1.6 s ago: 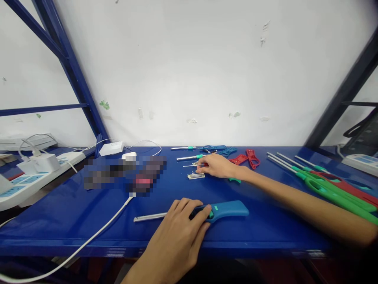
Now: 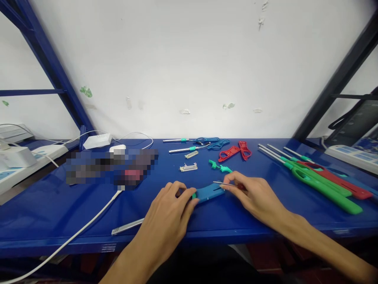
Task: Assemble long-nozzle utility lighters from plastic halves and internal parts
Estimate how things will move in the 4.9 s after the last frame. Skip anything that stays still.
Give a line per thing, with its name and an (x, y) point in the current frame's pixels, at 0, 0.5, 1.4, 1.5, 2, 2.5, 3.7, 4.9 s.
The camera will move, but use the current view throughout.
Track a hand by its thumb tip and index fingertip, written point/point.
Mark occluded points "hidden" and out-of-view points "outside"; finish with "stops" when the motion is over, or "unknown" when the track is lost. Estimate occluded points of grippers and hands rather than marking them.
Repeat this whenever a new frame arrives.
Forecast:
small screwdriver with purple and red handle: (232, 185) (224, 181) (230, 189) (232, 194) (243, 202) (246, 206) (244, 169) (247, 170)
right hand: (222, 183)/(226, 187) (220, 178)/(223, 182) (227, 183)/(223, 186) (229, 186)/(223, 187) (235, 191)/(225, 191) (238, 193)/(226, 194) (246, 174)/(253, 178) (244, 166)/(239, 168)

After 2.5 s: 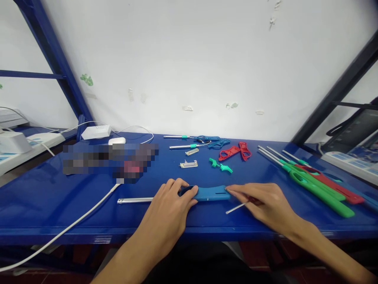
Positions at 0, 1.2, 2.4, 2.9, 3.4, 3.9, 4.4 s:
small screwdriver with purple and red handle: (245, 204) (245, 168) (249, 169) (247, 170) (233, 167) stops
right hand: (237, 192)/(225, 192) (247, 173)/(253, 177) (247, 165)/(241, 167) (245, 167)/(238, 165) (230, 167)/(227, 148) (236, 161)/(230, 156) (235, 158)/(232, 152)

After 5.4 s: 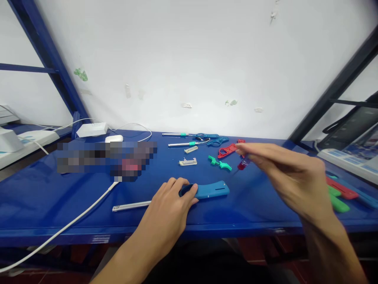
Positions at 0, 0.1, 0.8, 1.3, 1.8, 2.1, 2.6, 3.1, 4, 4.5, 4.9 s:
small screwdriver with purple and red handle: (240, 167) (240, 166) (235, 169) (234, 172) (236, 167) (234, 171) (234, 168) (233, 169) (237, 168) (236, 169) (245, 165)
right hand: (246, 156)/(236, 149) (245, 155)/(238, 151) (240, 158)/(230, 148) (236, 162)/(234, 159) (238, 157)/(231, 149) (233, 162)/(232, 159) (238, 157)/(224, 150) (234, 161)/(232, 154) (243, 155)/(231, 151) (243, 155)/(230, 153) (227, 161)/(242, 163)

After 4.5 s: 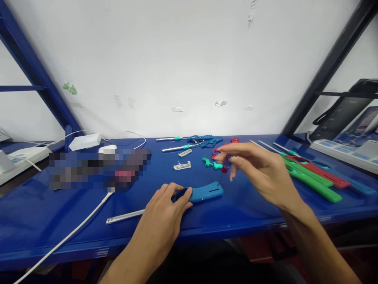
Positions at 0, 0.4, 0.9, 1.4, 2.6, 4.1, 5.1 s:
blue long-nozzle lighter: (194, 195) (194, 195) (193, 194) (191, 195) (214, 138) hidden (291, 175)
small screwdriver with purple and red handle: (225, 170) (234, 165) (234, 160) (219, 182) stops
red plastic lighter housing half: (217, 153) (217, 153) (217, 153) (217, 153) (217, 153) hidden (205, 183)
left hand: (185, 200)/(192, 190) (185, 199)/(193, 189) (185, 200)/(192, 188) (186, 200)/(191, 175) (177, 194)/(178, 177) (177, 198)/(185, 199) (184, 204)/(182, 179)
right hand: (230, 156)/(217, 155) (216, 163)/(231, 163) (233, 153)/(235, 159) (212, 197)/(204, 181) (215, 155)/(216, 155) unknown

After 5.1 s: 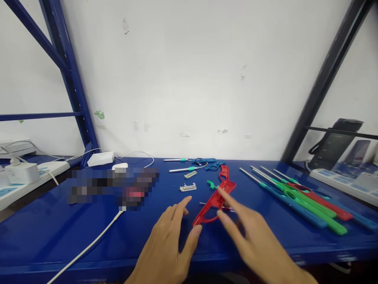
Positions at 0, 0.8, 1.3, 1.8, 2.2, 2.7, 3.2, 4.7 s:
red plastic lighter housing half: (214, 204) (206, 224) (206, 225) (206, 226) (206, 226) (206, 226) (206, 226) (198, 226)
metal nozzle with green collar and wires: (191, 168) (191, 168) (191, 168) (191, 168) (190, 169) (192, 158) (209, 147) (182, 207)
left hand: (192, 225)/(190, 200) (182, 221)/(191, 229) (182, 223)/(191, 228) (182, 223)/(191, 230) (183, 224)/(191, 229) (188, 225)/(194, 217) (197, 237)/(197, 225) (175, 214)/(184, 204)

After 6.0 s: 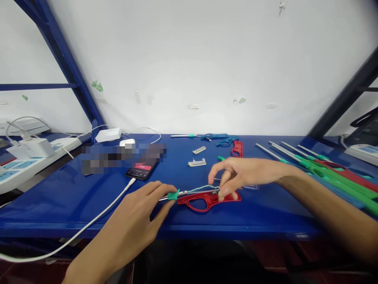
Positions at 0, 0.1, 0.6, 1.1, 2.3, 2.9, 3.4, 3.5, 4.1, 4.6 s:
metal nozzle with green collar and wires: (174, 196) (172, 198) (170, 200) (170, 198) (167, 206) (167, 210) (171, 211) (172, 212) (175, 207) (178, 204)
left hand: (172, 199)/(178, 193) (172, 202)/(177, 195) (170, 202)/(174, 196) (169, 202)/(174, 197) (162, 206)/(174, 210) (165, 211)/(171, 213) unknown
right hand: (220, 196)/(212, 188) (220, 197)/(216, 193) (217, 201)/(220, 198) (222, 215)/(218, 202) (215, 210)/(217, 205) (213, 210)/(218, 206) (215, 211)/(218, 206) (214, 211)/(218, 206) stops

